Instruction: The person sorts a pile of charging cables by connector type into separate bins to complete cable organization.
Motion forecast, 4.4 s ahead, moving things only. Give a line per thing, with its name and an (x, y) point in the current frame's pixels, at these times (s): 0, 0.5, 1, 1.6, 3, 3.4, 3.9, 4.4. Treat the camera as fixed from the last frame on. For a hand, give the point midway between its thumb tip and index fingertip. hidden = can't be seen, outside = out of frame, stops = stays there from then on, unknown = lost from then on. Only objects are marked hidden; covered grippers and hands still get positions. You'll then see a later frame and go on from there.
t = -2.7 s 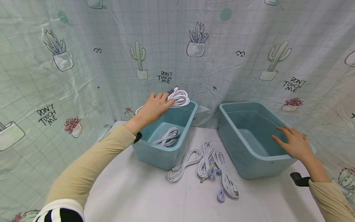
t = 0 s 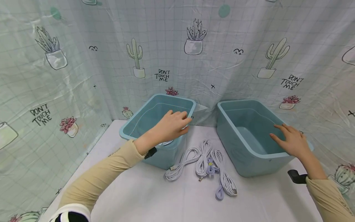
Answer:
left hand: (186, 126) (197, 143) (204, 156) (206, 168) (222, 174) (224, 174) (225, 176) (226, 173)

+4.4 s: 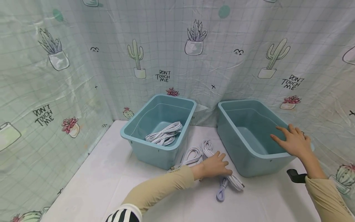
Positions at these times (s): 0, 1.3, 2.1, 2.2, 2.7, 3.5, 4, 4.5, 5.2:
coiled white charging cable: (229, 175) (221, 165) (216, 152) (215, 150) (203, 133) (170, 112) (165, 105) (166, 106) (163, 137)
left hand: (227, 173) (220, 165) (218, 152) (216, 150) (200, 134) (173, 114) (168, 108) (167, 106) (168, 103)

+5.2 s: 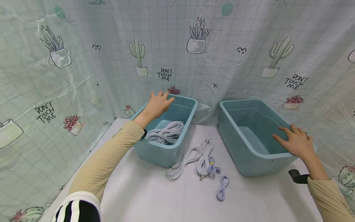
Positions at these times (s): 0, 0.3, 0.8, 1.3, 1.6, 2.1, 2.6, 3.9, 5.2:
left hand: (170, 102) (169, 103) (172, 107) (180, 119) (188, 128) (207, 144) (214, 152) (210, 161) (207, 166)

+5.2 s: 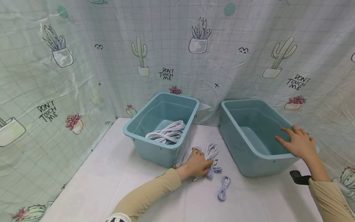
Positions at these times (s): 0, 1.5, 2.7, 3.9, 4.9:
coiled white charging cable: (206, 158) (206, 155) (210, 145) (200, 129) (171, 104)
left hand: (208, 166) (208, 158) (211, 149) (198, 133) (169, 109)

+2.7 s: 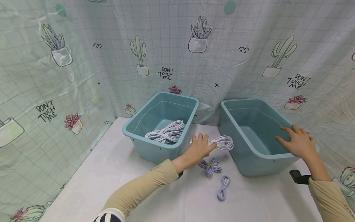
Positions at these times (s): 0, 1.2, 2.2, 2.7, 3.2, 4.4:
coiled white charging cable: (210, 144) (200, 128) (171, 103) (165, 97) (166, 98) (166, 131)
left hand: (210, 149) (198, 133) (168, 109) (164, 102) (165, 101) (176, 119)

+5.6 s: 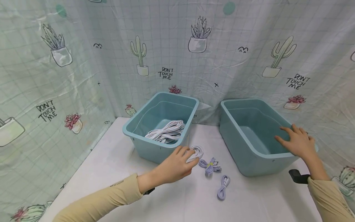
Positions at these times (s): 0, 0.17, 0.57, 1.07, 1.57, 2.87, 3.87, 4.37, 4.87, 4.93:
coiled white charging cable: (188, 160) (188, 160) (188, 160) (188, 160) (187, 161) (188, 165) (196, 158) (201, 152) (200, 137) (198, 134)
left hand: (194, 165) (195, 171) (193, 174) (190, 171) (189, 172) (188, 175) (197, 167) (201, 160) (199, 146) (198, 144)

